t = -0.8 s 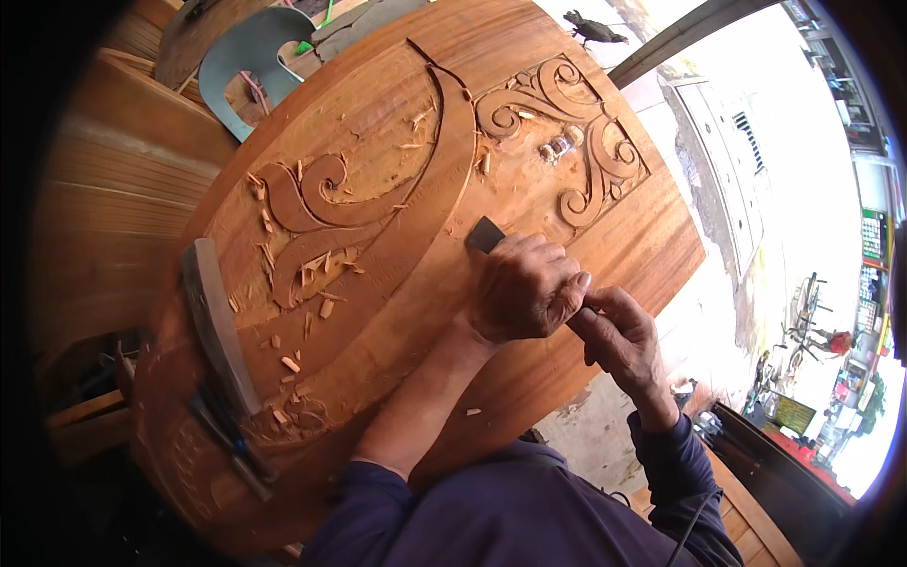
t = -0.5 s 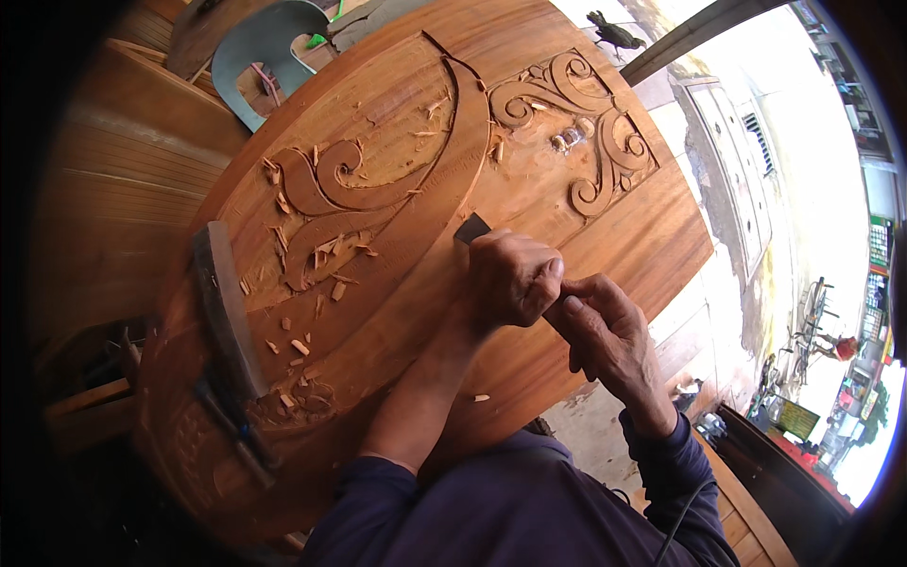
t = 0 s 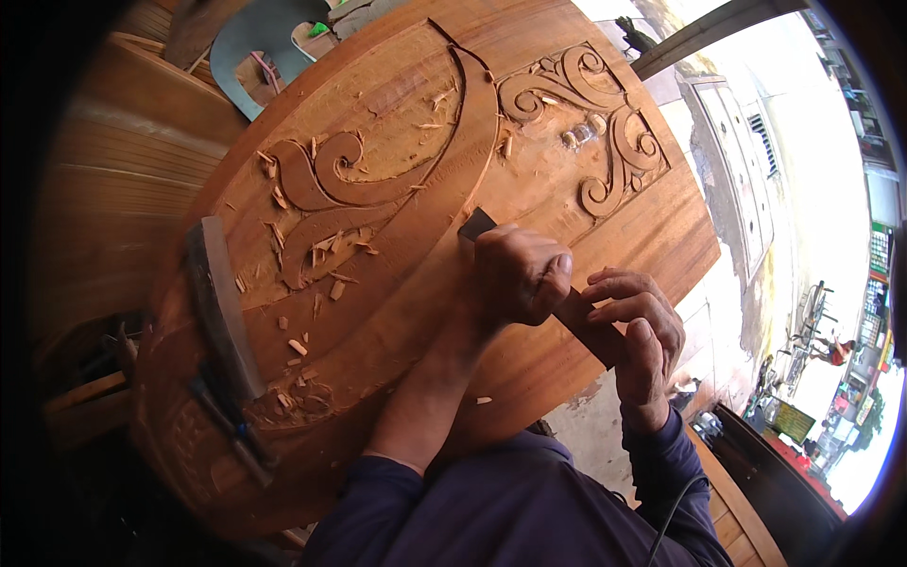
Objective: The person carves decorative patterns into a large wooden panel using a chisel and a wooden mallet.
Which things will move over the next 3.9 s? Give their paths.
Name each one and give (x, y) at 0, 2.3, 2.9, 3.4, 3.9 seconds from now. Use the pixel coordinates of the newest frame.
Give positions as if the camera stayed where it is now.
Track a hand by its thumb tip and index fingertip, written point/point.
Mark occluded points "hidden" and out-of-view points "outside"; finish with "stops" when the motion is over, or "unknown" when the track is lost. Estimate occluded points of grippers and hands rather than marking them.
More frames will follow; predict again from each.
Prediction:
wide flat chisel with wooden handle: (541, 286) (515, 312) (637, 364) (671, 342) (724, 205)
left hand: (564, 259)/(547, 275) (544, 335)/(538, 322) (509, 279)/(504, 225) (512, 263)/(500, 210) (461, 471)/(460, 459)
right hand: (632, 318)/(594, 317) (550, 373)/(554, 337) (617, 424)/(631, 361) (644, 380)/(647, 352) (712, 226)/(698, 216)

